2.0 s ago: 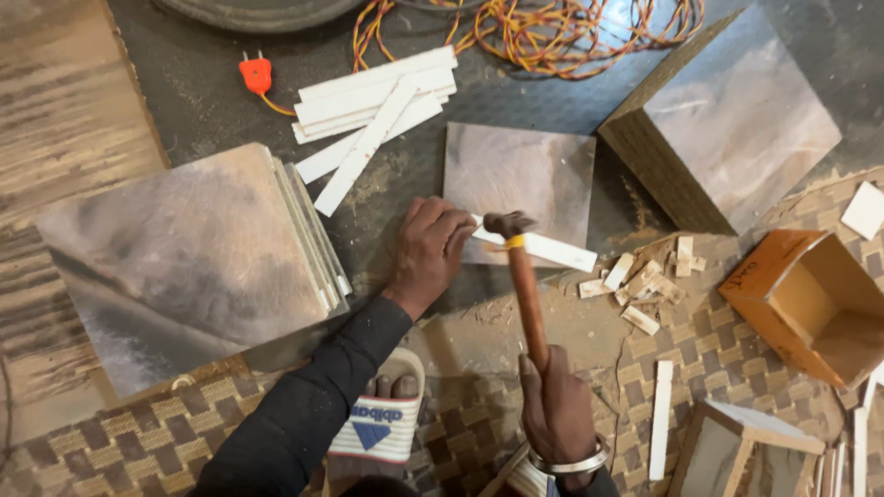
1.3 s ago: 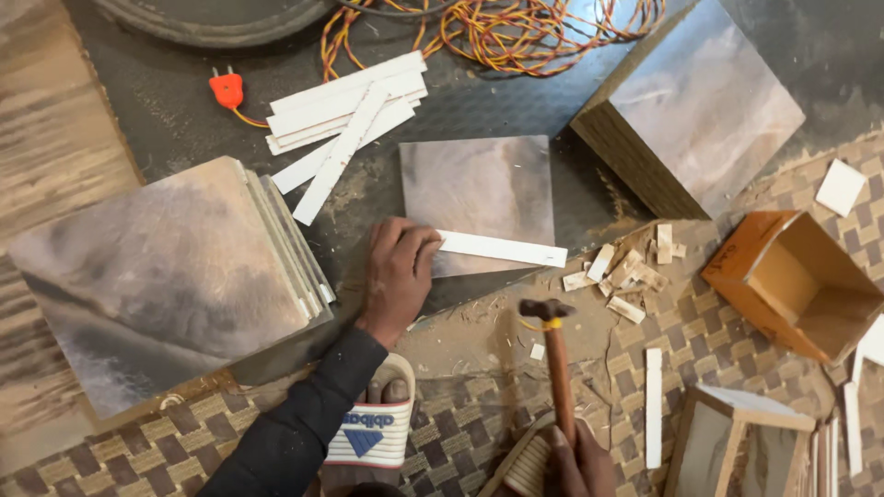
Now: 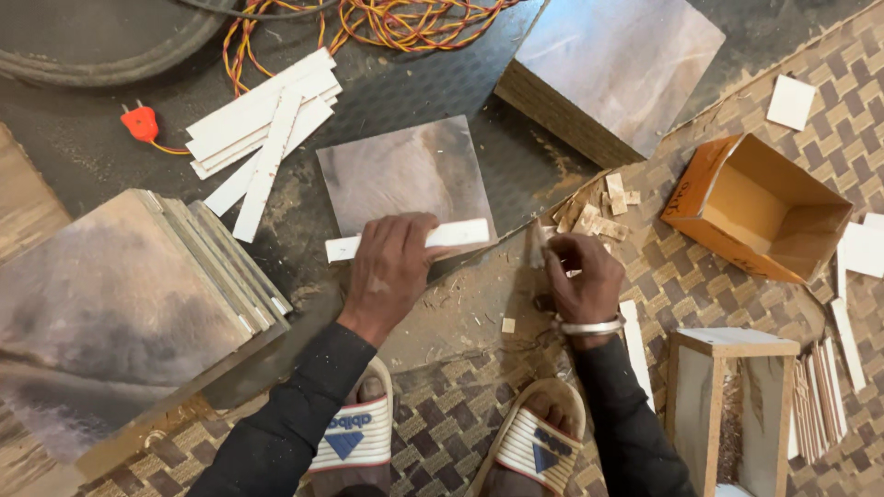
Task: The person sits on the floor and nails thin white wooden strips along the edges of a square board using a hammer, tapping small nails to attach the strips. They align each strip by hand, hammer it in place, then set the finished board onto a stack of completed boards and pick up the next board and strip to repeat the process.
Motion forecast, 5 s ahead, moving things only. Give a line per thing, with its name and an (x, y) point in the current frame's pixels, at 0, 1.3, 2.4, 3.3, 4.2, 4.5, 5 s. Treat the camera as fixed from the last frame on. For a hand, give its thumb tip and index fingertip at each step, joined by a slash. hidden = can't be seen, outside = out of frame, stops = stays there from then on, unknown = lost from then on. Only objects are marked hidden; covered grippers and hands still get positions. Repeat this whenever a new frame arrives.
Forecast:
long white wooden strip: (407, 240) (425, 258) stops
left hand: (445, 247)/(434, 223) (465, 262)/(457, 230) (459, 262)/(461, 231) (457, 265)/(457, 236) (454, 261)/(469, 236) stops
right hand: (544, 245)/(553, 237) (496, 249)/(499, 228) (499, 249)/(498, 234) (497, 250)/(494, 229) (490, 252)/(489, 224) (495, 255)/(493, 228) (486, 267)/(493, 228)

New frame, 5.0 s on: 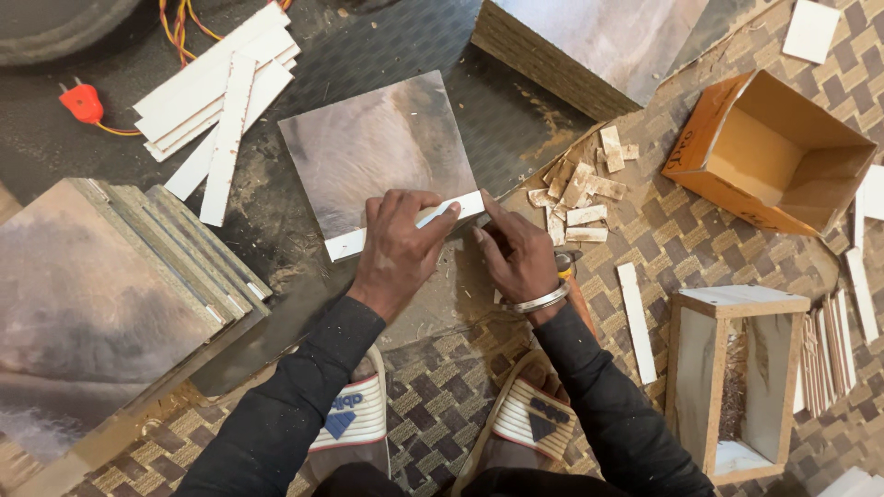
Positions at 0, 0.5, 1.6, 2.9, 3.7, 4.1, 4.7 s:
hammer with wooden handle: (577, 301) (577, 301) hidden (554, 286) (537, 288) (537, 282) (533, 270)
right hand: (477, 233)/(482, 191) (488, 224)/(481, 193) (485, 225)/(481, 201) (563, 368)/(553, 353) (546, 348)/(544, 353) (554, 343)/(549, 355) (555, 331)/(558, 339)

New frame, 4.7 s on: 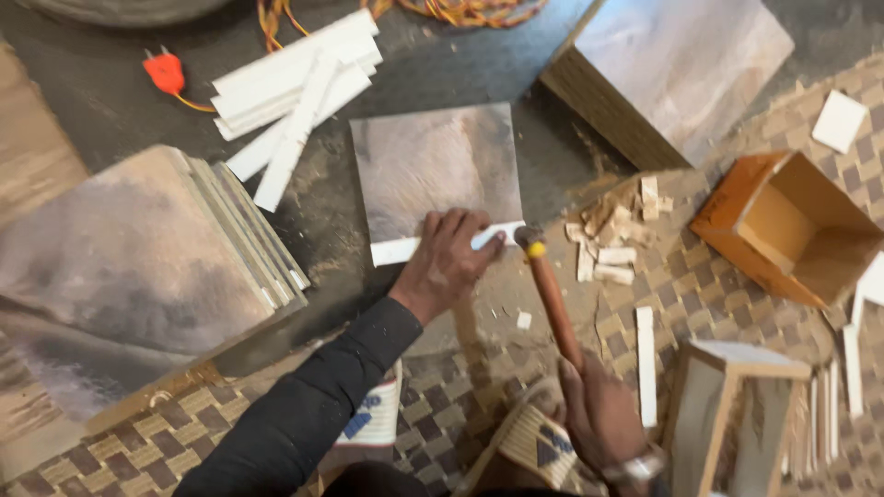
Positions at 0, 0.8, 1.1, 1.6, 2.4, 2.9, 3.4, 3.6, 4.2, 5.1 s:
hammer with wooden handle: (551, 300) (551, 292) (565, 304) (544, 294) (561, 290) (573, 301) (572, 334) (570, 337) (565, 334) (565, 299)
left hand: (482, 254)/(502, 237) (480, 246)/(502, 233) (476, 252)/(501, 235) (487, 252)/(501, 240) (483, 246)/(500, 234) (476, 252)/(502, 233) (475, 254)/(485, 224) (476, 252)/(480, 219) (471, 251)/(477, 221) (484, 252)/(489, 224)
right hand: (565, 363)/(566, 371) (561, 358)/(574, 362) (571, 369)/(576, 372) (557, 356)/(560, 369) (568, 355)/(575, 366) (584, 364)/(587, 370) (570, 393)/(558, 414) (569, 394)/(555, 414) (565, 396)/(553, 405) (573, 363)/(581, 360)

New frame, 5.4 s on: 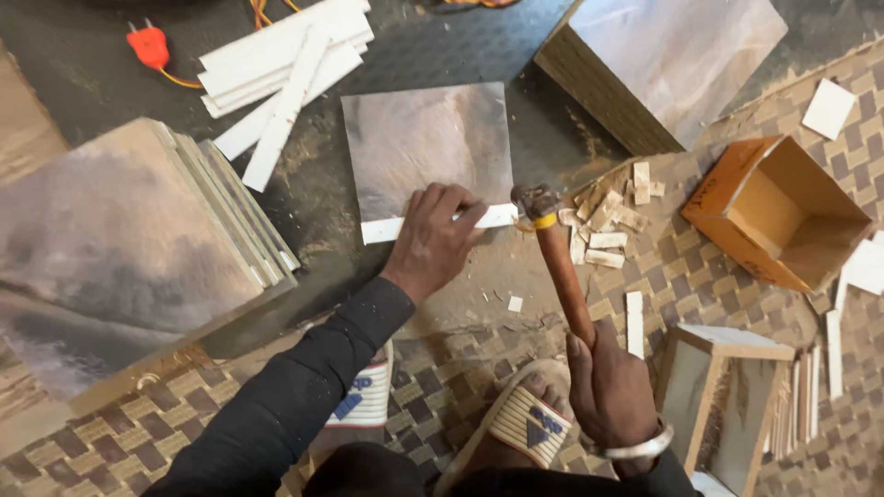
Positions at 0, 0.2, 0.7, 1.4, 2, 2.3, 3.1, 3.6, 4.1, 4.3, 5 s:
hammer with wooden handle: (564, 276) (546, 286) (571, 285) (558, 263) (562, 290) (558, 269) (555, 264) (551, 281) (574, 294) (544, 266) (572, 330)
left hand: (477, 235)/(483, 209) (476, 232)/(482, 207) (474, 235)/(479, 209) (475, 235)/(482, 208) (476, 231)/(482, 204) (474, 234)/(483, 207) (479, 230)/(483, 203) (477, 229)/(482, 204) (476, 226)/(480, 200) (472, 225)/(475, 200) (469, 226)/(469, 196)
right hand: (570, 337)/(580, 339) (562, 346)/(567, 349) (571, 352)/(574, 358) (566, 332)/(576, 342) (568, 342)/(574, 346) (570, 325)/(581, 332) (566, 320)/(581, 324) (564, 333)/(570, 333) (579, 345)/(573, 337) (561, 318)/(557, 319) (565, 375)/(557, 389)

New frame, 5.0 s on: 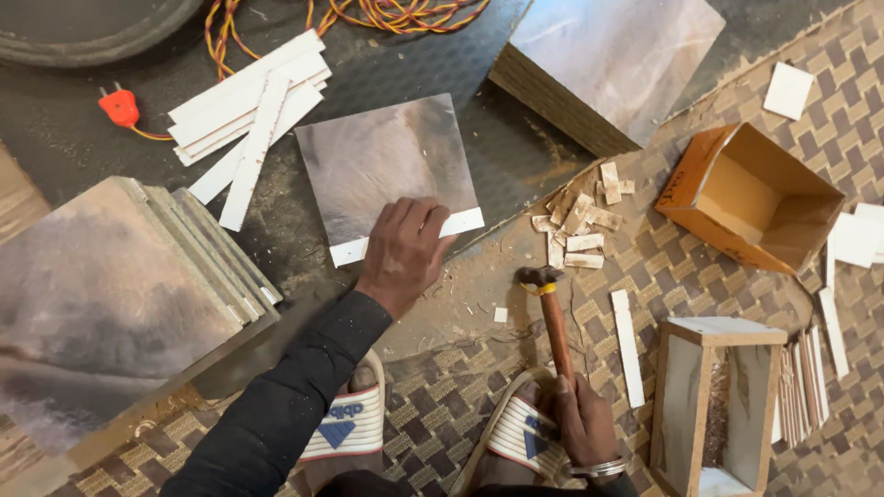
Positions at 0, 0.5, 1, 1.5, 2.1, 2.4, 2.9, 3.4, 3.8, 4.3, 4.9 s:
hammer with wooden handle: (557, 335) (580, 342) (570, 339) (553, 334) stops
square marble-patterned board: (388, 177) (387, 175) (428, 168) (442, 161) stops
long white wooden strip: (407, 236) (406, 235) (449, 226) (456, 223) stops
left hand: (449, 242)/(444, 214) (406, 256)/(397, 223) (430, 237)/(438, 217) (358, 260)/(336, 213) (327, 252)/(310, 233) (339, 252)/(324, 245) (339, 246)/(332, 248) (340, 248)/(336, 240) (336, 244)/(333, 238) (355, 266)/(352, 252) (349, 254)/(348, 251)
right hand: (565, 380)/(559, 395) (595, 390)/(589, 404) (502, 258)/(523, 205) (508, 229)/(509, 202) (485, 257)/(488, 237) (481, 262)/(485, 244) (438, 252)/(445, 201) (444, 243)/(442, 205) (449, 229)/(446, 207) stops

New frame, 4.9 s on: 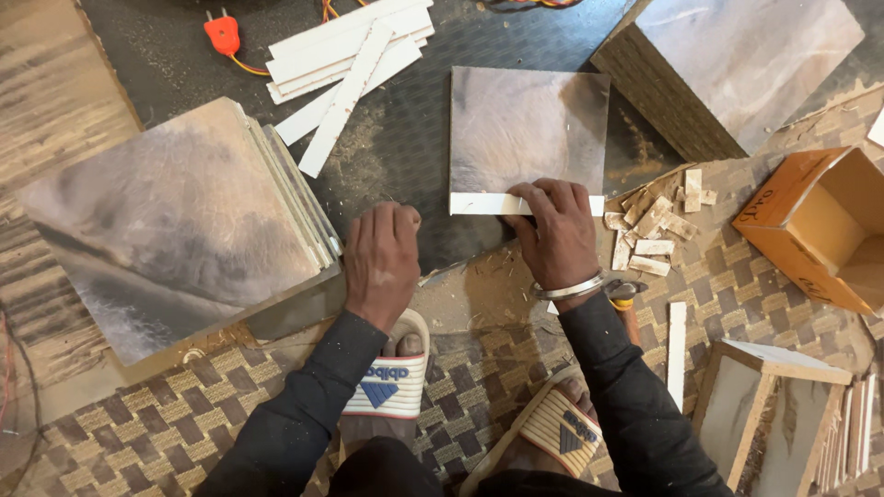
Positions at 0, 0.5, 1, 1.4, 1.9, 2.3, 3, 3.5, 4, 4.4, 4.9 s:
short white wood offcut: hidden hidden hidden hidden (635, 248) (604, 259) (455, 236) (451, 212) hidden hidden hidden
left hand: (409, 224)/(409, 220) (393, 216)/(379, 174) (437, 193)/(425, 154) (445, 214)/(439, 184) (483, 236)/(471, 196) (502, 268)/(494, 221) (447, 253)/(444, 221) (446, 225)/(437, 191) (463, 214)/(457, 178) (463, 211)/(461, 178) (465, 218)/(458, 189)
right hand: (512, 216)/(516, 189) (513, 215)/(518, 188) (633, 224)/(667, 203) (642, 217)/(659, 215) (638, 239)/(652, 231) (603, 258)/(608, 248) (501, 238)/(516, 197) (505, 212)/(506, 190) (500, 212)/(503, 189) (504, 213)/(510, 186) (587, 264)/(622, 236)

